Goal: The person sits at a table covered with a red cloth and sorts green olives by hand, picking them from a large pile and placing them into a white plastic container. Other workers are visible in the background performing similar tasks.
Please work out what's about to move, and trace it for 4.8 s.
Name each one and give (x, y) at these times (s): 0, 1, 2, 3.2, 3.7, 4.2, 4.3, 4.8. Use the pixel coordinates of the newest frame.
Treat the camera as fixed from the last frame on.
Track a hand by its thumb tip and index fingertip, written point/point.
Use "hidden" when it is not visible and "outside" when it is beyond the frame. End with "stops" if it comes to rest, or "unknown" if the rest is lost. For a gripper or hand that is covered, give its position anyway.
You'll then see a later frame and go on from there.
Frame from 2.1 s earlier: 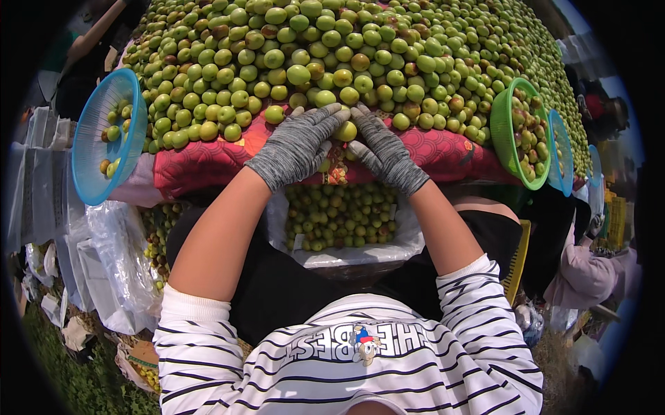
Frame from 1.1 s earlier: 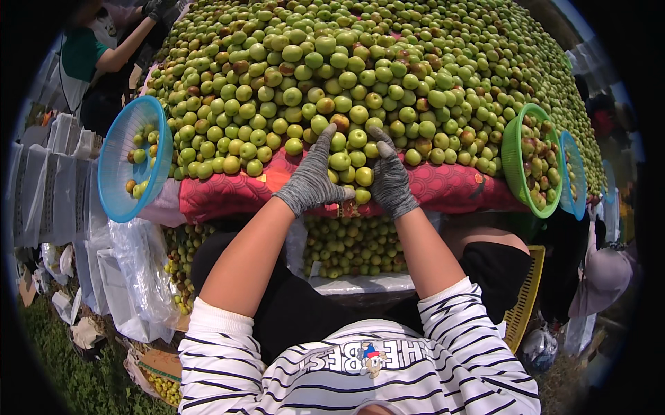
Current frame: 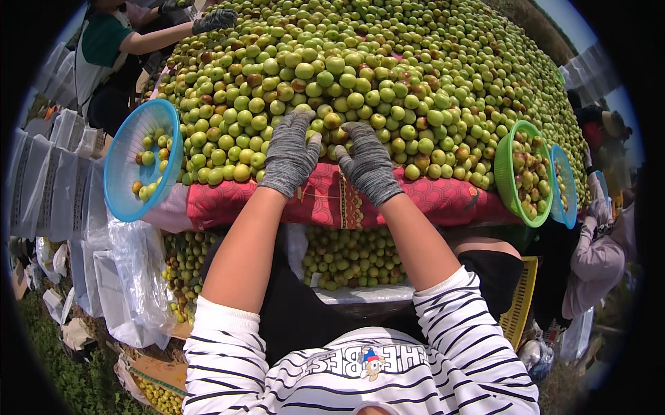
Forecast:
handful of yellow-brown olives: hidden hidden hidden (262, 127) (276, 138) (322, 175) (328, 186) (146, 157)
green olive: hidden hidden hidden hidden (392, 131) (406, 145) (381, 148) hidden
left hand: (320, 137)/(313, 113) (309, 133)/(303, 121) (336, 156)/(330, 128) (253, 95)/(261, 99) (275, 103)/(283, 112) (327, 144)/(340, 136) (343, 159)/(352, 139) (159, 148)/(134, 144)
right hand: (338, 151)/(345, 132) (331, 135)/(335, 119) (329, 146)/(339, 117) (301, 113)/(295, 95) (383, 123)/(389, 113) (422, 144)/(402, 133) (394, 148)/(380, 137) (385, 128)/(387, 119)

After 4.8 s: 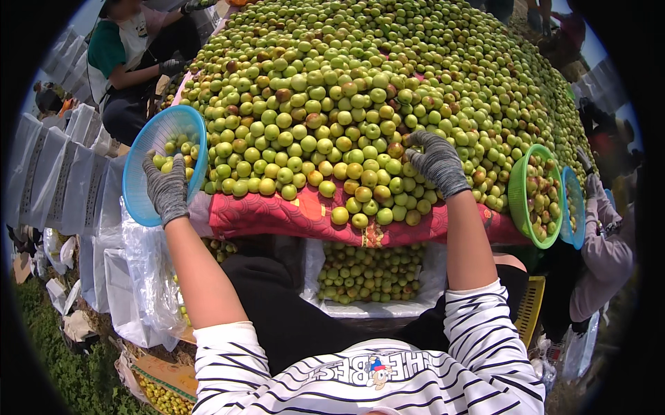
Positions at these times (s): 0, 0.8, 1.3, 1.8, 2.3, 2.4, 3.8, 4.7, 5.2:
handful of green olives: hidden (373, 205) (382, 208) (382, 214) (380, 274) (380, 274) hidden hidden hidden
handful of green olives: hidden hidden hidden hidden hidden hidden (387, 215) (381, 213) (391, 254)
left hand: (183, 154)/(156, 149) (242, 136)/(237, 133) (361, 250)/(341, 189) (380, 247)/(369, 190) (380, 297)/(376, 256) (378, 295)/(374, 258) (371, 210)/(371, 183) (373, 244)/(363, 180) (388, 281)/(390, 224)
right hand: (408, 150)/(410, 140) (410, 153)/(409, 141) (424, 210)/(429, 201) (406, 204)/(391, 189) (393, 258)/(382, 254) (391, 259)/(382, 254) (419, 199)/(411, 198) (414, 198)/(407, 184) (407, 241)/(405, 226)

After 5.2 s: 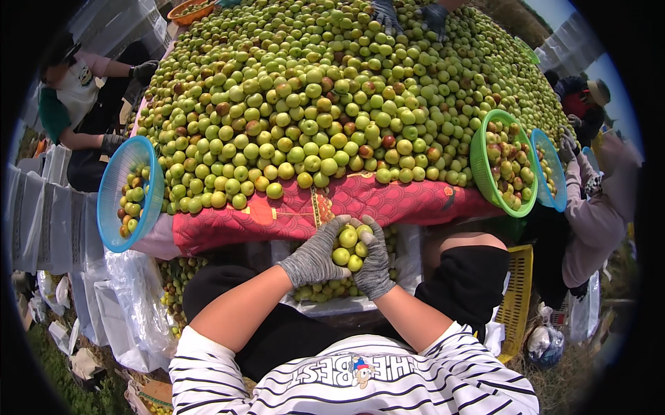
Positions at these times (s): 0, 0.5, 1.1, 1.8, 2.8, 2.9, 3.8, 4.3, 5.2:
handful of green olives: hidden (324, 165) (332, 163) (336, 193) hidden hidden hidden hidden hidden
left hand: (352, 275)/(346, 217) (309, 203)/(285, 168) (337, 194)/(305, 142) (340, 226)/(326, 168) (316, 193)/(312, 173) (293, 165)/(285, 142) (315, 180)/(310, 150) (278, 165)/(277, 158) (278, 180)/(283, 166)
right hand: (365, 231)/(363, 217) (385, 180)/(378, 174) (372, 142)/(356, 136) (353, 181)/(348, 169) (347, 176)/(349, 167) (339, 130)/(345, 115) (325, 178)/(329, 144) (324, 117)/(326, 101) (354, 178)/(358, 159)

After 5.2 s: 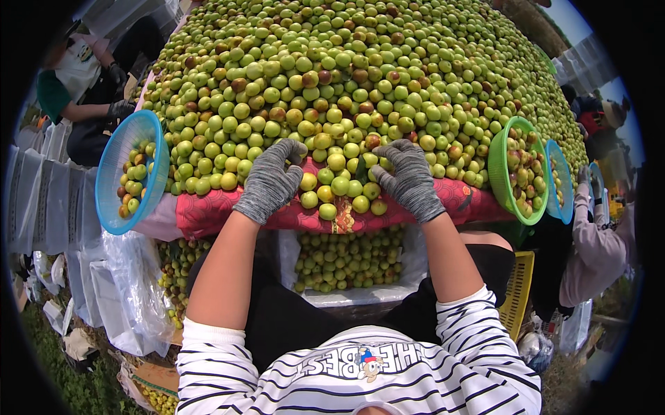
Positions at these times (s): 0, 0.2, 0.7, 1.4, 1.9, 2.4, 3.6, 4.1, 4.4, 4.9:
handful of green olives: (341, 191) (341, 191) (341, 191) (341, 191) (355, 186) (380, 255) hidden hidden hidden hidden
red-tinged olive: hidden hidden hidden hidden hidden hidden (282, 178) (281, 180) (287, 179) (328, 214)
left hand: (295, 165)/(301, 150) (293, 171)/(299, 157) (329, 208)/(325, 183) (313, 233)/(281, 168) (353, 227)/(340, 158) (369, 285)/(374, 223) (309, 174)/(306, 155) (303, 176)/(303, 157) (310, 178)/(310, 160) (331, 233)/(334, 205)
right hand: (373, 169)/(379, 150) (368, 168)/(371, 155) (349, 185)/(351, 171) (391, 171)/(398, 160) (381, 176)/(368, 158) (397, 238)/(389, 224) (356, 271)/(351, 244) (336, 236)/(350, 215) (313, 292)/(304, 274) (375, 280)/(381, 277)

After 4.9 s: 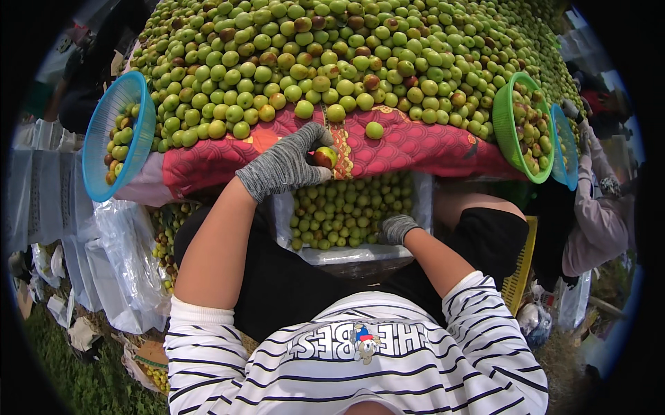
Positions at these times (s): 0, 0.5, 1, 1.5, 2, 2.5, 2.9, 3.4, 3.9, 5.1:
red-tinged olive: (324, 158) (353, 177) (366, 174) (525, 144) hidden hidden hidden hidden hidden hidden
left hand: (328, 178)/(330, 149) (355, 201)/(361, 168) (355, 202)/(358, 183) (331, 158)/(335, 136) (341, 134)/(334, 96) (351, 110)/(339, 76) (341, 71)/(338, 58) (342, 63)/(340, 55) (339, 60)/(338, 54) (324, 40)/(327, 43)
right hand: (376, 236)/(382, 233) (358, 196)/(359, 170) (359, 192)/(375, 164) (516, 140)/(533, 137) (395, 129)/(421, 80) (398, 100)/(424, 64) (449, 18)/(457, 7) outside outside (434, 35)/(445, 35)

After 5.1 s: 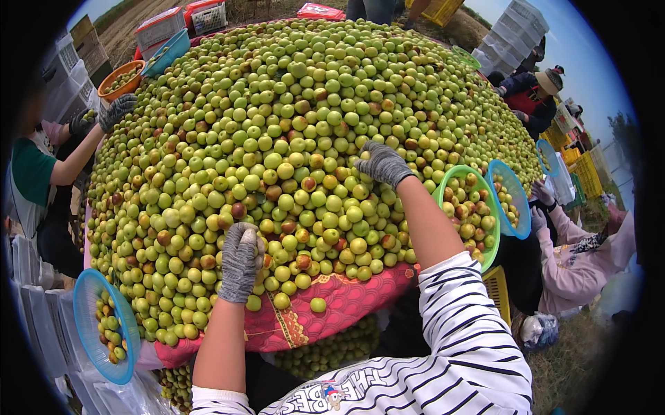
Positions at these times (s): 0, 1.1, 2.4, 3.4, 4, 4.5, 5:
handful of reddish-green olives: hidden hidden (335, 323) (334, 361) (349, 345) hidden hidden
left hand: (249, 230)/(253, 231) (247, 228)/(253, 227) (138, 397)/(121, 397) (335, 375)/(316, 358) (342, 372)/(327, 350) (326, 364)/(317, 348) (292, 293)/(286, 288)
right hand: (354, 162)/(366, 151) (335, 141)/(337, 131) (352, 292)/(325, 308) (354, 343)/(328, 352) (364, 324)/(345, 323) (491, 207)/(489, 202) (370, 213)/(374, 189)

